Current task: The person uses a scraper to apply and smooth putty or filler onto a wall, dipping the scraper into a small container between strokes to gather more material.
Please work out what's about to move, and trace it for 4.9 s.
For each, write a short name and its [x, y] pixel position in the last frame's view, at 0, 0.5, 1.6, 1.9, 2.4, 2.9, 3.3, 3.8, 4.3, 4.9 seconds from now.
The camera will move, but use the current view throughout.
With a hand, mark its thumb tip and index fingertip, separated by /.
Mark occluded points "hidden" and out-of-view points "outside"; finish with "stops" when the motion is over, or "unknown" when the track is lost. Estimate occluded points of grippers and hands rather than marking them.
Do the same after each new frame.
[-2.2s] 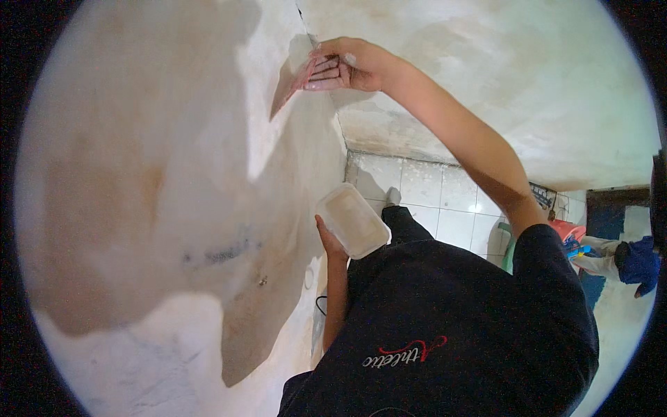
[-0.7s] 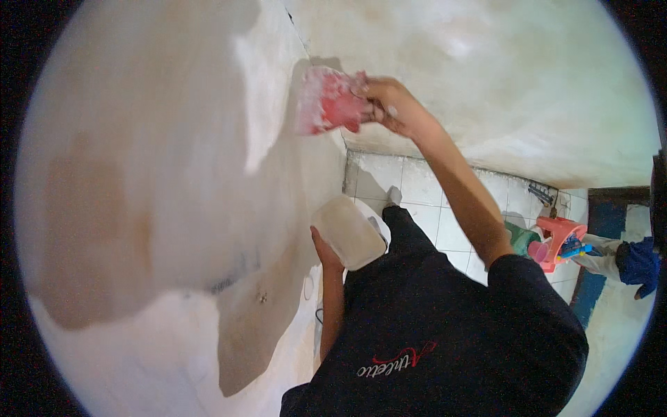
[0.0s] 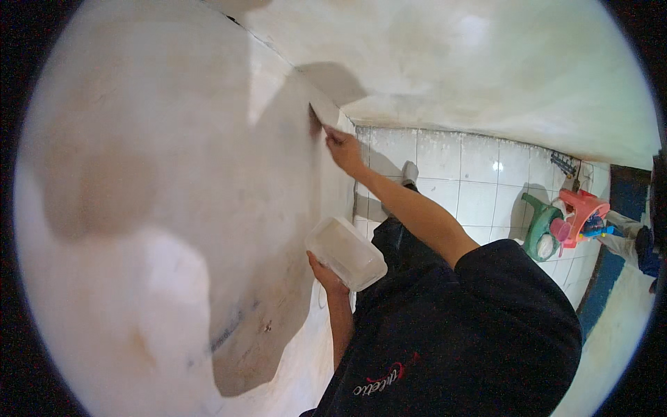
red plastic scraper: [319, 120] [323, 185] [319, 142] [320, 186] [315, 201] [299, 211] [321, 229] [402, 233] [410, 228] [405, 247]
white plastic putty container: [346, 254] [345, 269] [344, 265] [343, 269] [344, 272] [343, 285] [348, 266] [387, 229] [400, 223] [400, 240]
left hand: [308, 252]/[322, 236] [306, 265]/[321, 251] [305, 264]/[319, 248] [305, 268]/[319, 253] [307, 271]/[320, 255] [309, 286]/[315, 270] [309, 274]/[324, 252] [347, 241]/[368, 211] [360, 236]/[378, 207] [364, 254]/[381, 224]
right hand: [326, 138]/[326, 127] [335, 198]/[331, 189] [326, 159]/[322, 144] [334, 204]/[326, 186] [316, 215]/[316, 202] [296, 215]/[293, 213] [339, 227]/[331, 218] [413, 224]/[417, 211] [415, 219]/[415, 207] [411, 241]/[410, 227]

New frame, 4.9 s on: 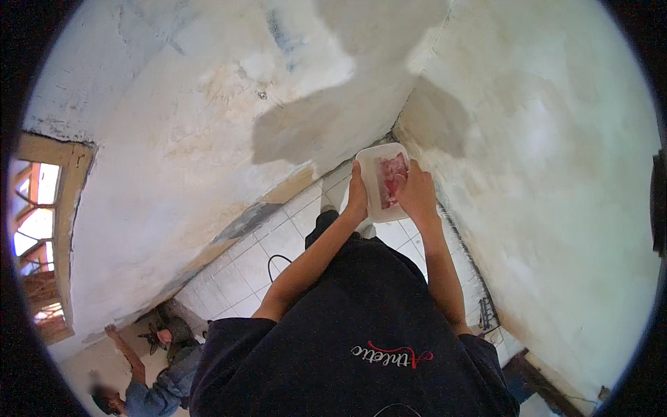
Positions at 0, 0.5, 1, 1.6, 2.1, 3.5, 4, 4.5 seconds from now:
red plastic scraper: [392, 180] [362, 175] [345, 175] [327, 178] [329, 178] [322, 125] [311, 64] [295, 103]
white plastic putty container: [382, 183] [354, 181] [336, 181] [322, 182] [323, 181] [320, 187] stops
left hand: [354, 162]/[382, 162] [328, 156]/[353, 160] [314, 156]/[340, 160] [302, 156]/[332, 162] [296, 154]/[322, 158] [294, 161]/[317, 164] stops
right hand: [402, 178]/[410, 171] [375, 175]/[382, 171] [351, 178]/[364, 172] [335, 182]/[345, 179] [344, 177]/[350, 174] [325, 123]/[326, 124] [333, 47]/[326, 52] [310, 94]/[304, 98]

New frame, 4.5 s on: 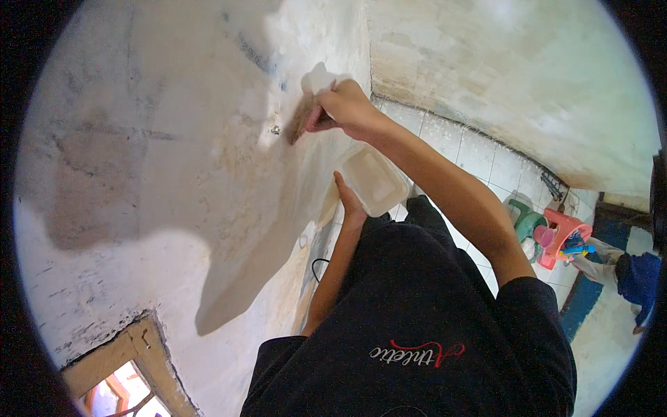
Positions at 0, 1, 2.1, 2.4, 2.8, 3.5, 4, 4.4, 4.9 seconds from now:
red plastic scraper: [305, 119] [327, 126] [306, 100] [295, 33] [359, 101] [350, 82] [309, 180] [300, 158] [342, 117]
white plastic putty container: [372, 180] [373, 182] [378, 178] [382, 176] [386, 172] hidden hidden hidden [389, 184]
right hand: [314, 101]/[310, 108] [337, 114]/[334, 123] [318, 74]/[314, 81] [326, 3]/[314, 15] [354, 100]/[350, 104] [358, 77]/[353, 84] [319, 192]/[316, 192] [304, 162]/[305, 154] [344, 108]/[349, 123]

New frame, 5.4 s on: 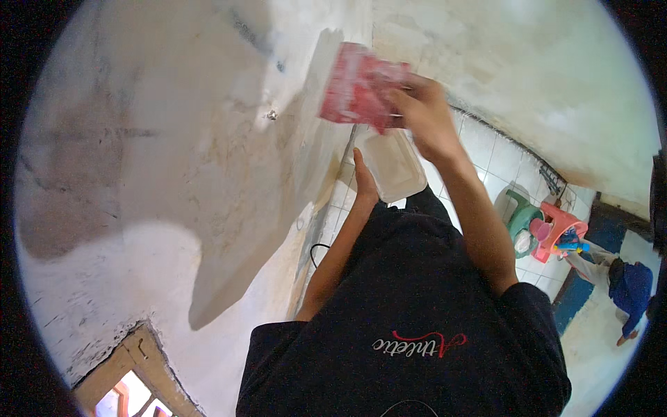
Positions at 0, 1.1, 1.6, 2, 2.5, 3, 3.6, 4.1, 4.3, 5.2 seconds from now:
red plastic scraper: [361, 89] [407, 149] [400, 133] [324, 90] [318, 83] [364, 90] [323, 79] [348, 47] [365, 76] outside
white plastic putty container: [392, 165] [398, 154] [381, 147] [376, 159] [380, 155] [371, 173] [356, 178] [363, 169] [366, 168] [371, 164]
left hand: [351, 150]/[375, 140] [364, 132]/[384, 133] [345, 129]/[363, 124] [340, 149]/[355, 142] [345, 141]/[360, 137] [338, 163]/[353, 155] [319, 173]/[338, 161] [326, 162]/[344, 150] [329, 161]/[348, 148] [331, 156]/[350, 145]
right hand: [389, 92]/[375, 82] [421, 149]/[423, 139] [420, 132]/[413, 129] [330, 80]/[328, 87] [316, 62]/[319, 74] [359, 93]/[362, 98] [329, 65]/[325, 77] [363, 30]/[357, 37] [376, 82]/[372, 80] outside

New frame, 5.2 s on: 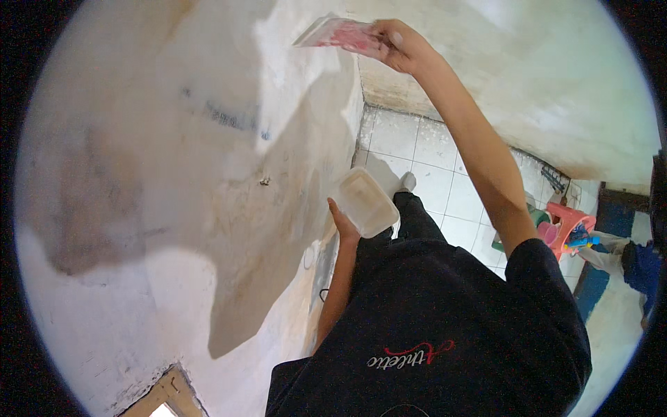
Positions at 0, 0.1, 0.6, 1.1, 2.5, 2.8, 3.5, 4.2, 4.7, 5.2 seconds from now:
red plastic scraper: [339, 36] [353, 73] [327, 122] [318, 85] [338, 121] [320, 91] [401, 150] [414, 134] [399, 130] [397, 128]
white plastic putty container: [365, 202] [359, 207] [352, 219] [351, 214] [346, 222] [350, 219] [394, 161] [396, 149] [396, 138] [384, 135]
left hand: [326, 200]/[344, 186] [322, 206]/[340, 191] [315, 221]/[332, 205] [313, 213]/[329, 198] [309, 220]/[324, 206] [313, 219]/[329, 205] [362, 151]/[384, 138] [363, 144]/[380, 135] [367, 133]/[383, 130] [360, 129]/[371, 129]
right hand: [365, 34]/[350, 34] [374, 69]/[357, 65] [321, 114]/[324, 119] [326, 73]/[322, 83] [334, 114]/[340, 119] [317, 76]/[323, 85] [412, 151]/[421, 145] [428, 131]/[428, 127] [411, 125]/[408, 122] [410, 124]/[408, 124]

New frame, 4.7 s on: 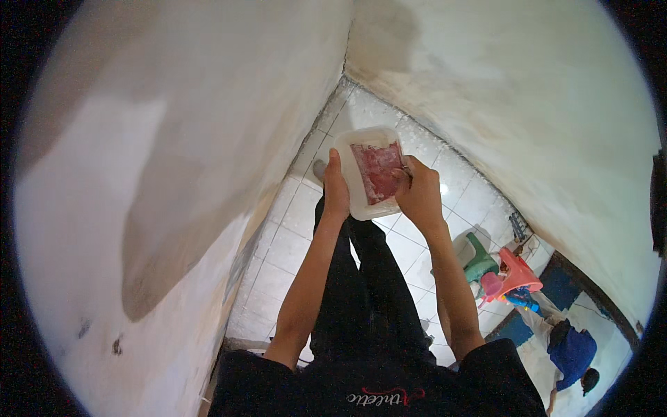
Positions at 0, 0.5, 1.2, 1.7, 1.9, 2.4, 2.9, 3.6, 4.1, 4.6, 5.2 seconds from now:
red plastic scraper: [379, 172] [376, 158] [309, 77] [331, 98] [323, 102] [292, 108] [315, 112] [338, 51] [293, 102] [312, 89] [360, 43]
white plastic putty container: [370, 173] [353, 155] [332, 188] [329, 190] [321, 206] [323, 213] [334, 215] [340, 212] [337, 220] [345, 220] [345, 217]
left hand: [328, 152]/[354, 148] [318, 138]/[337, 134] [303, 157]/[316, 150] [296, 173]/[311, 169] [289, 191]/[304, 188] [289, 201]/[298, 194] [307, 197]/[320, 197] [312, 195]/[327, 193] [306, 205]/[318, 202] [317, 201]/[331, 201] [318, 198]/[334, 197]
right hand: [403, 173]/[400, 165] [400, 161]/[396, 159] [310, 76]/[315, 80] [342, 104]/[333, 104] [329, 104]/[326, 108] [281, 132]/[286, 124] [321, 111]/[318, 119] [362, 37]/[357, 34] [281, 132]/[283, 124] [319, 96]/[322, 96] [361, 59]/[360, 47]

